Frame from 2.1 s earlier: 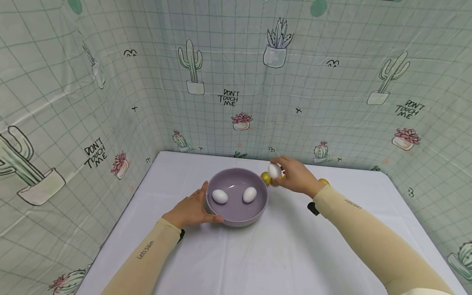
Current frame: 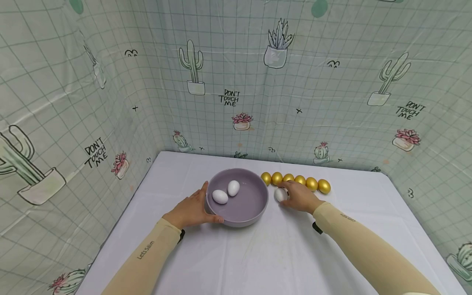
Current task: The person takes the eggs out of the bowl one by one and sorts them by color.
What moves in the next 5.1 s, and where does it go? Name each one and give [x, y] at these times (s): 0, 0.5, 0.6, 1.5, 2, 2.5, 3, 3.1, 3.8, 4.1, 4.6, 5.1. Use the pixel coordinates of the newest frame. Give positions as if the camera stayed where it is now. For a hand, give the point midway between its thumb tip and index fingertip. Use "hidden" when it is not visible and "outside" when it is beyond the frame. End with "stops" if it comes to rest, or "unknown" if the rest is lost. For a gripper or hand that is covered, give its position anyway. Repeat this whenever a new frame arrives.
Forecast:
right hand: [281, 194] [281, 194] [281, 194] [276, 180] [262, 175] [247, 178] [238, 181] [237, 182] [235, 191] stops

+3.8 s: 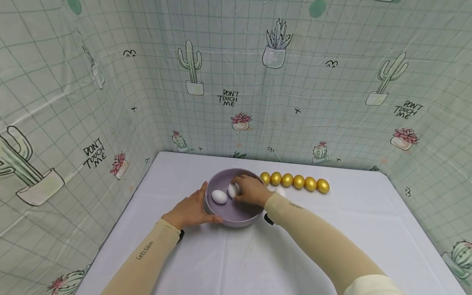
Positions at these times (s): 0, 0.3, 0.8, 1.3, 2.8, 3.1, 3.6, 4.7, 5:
white egg: [234, 191] [234, 192] [233, 193] [233, 194] [255, 176] [271, 175] [288, 182] [293, 193] [292, 194]
right hand: [235, 191] [235, 192] [233, 192] [233, 193] [256, 175] [271, 175] [288, 182] [294, 190] [294, 192]

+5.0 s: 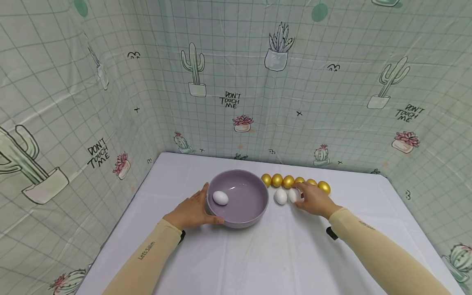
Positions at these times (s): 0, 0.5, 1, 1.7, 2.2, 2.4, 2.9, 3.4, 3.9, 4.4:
right hand: [295, 194] [295, 196] [294, 196] [298, 192] [292, 180] [286, 177] [266, 174] [246, 177] [237, 181] [234, 186]

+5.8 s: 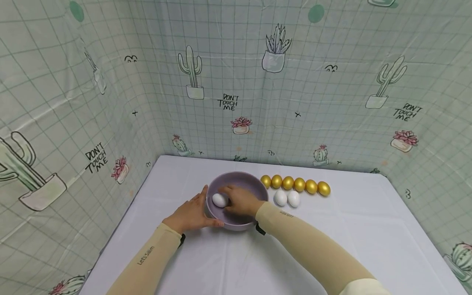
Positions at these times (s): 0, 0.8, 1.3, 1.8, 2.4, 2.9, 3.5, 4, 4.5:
white egg: [220, 200] [219, 202] [223, 198] [231, 191] [249, 182] [275, 178] [303, 184] [310, 195] hidden
right hand: [224, 199] [220, 202] [224, 198] [231, 190] [248, 183] [274, 178] [302, 183] [308, 193] unknown

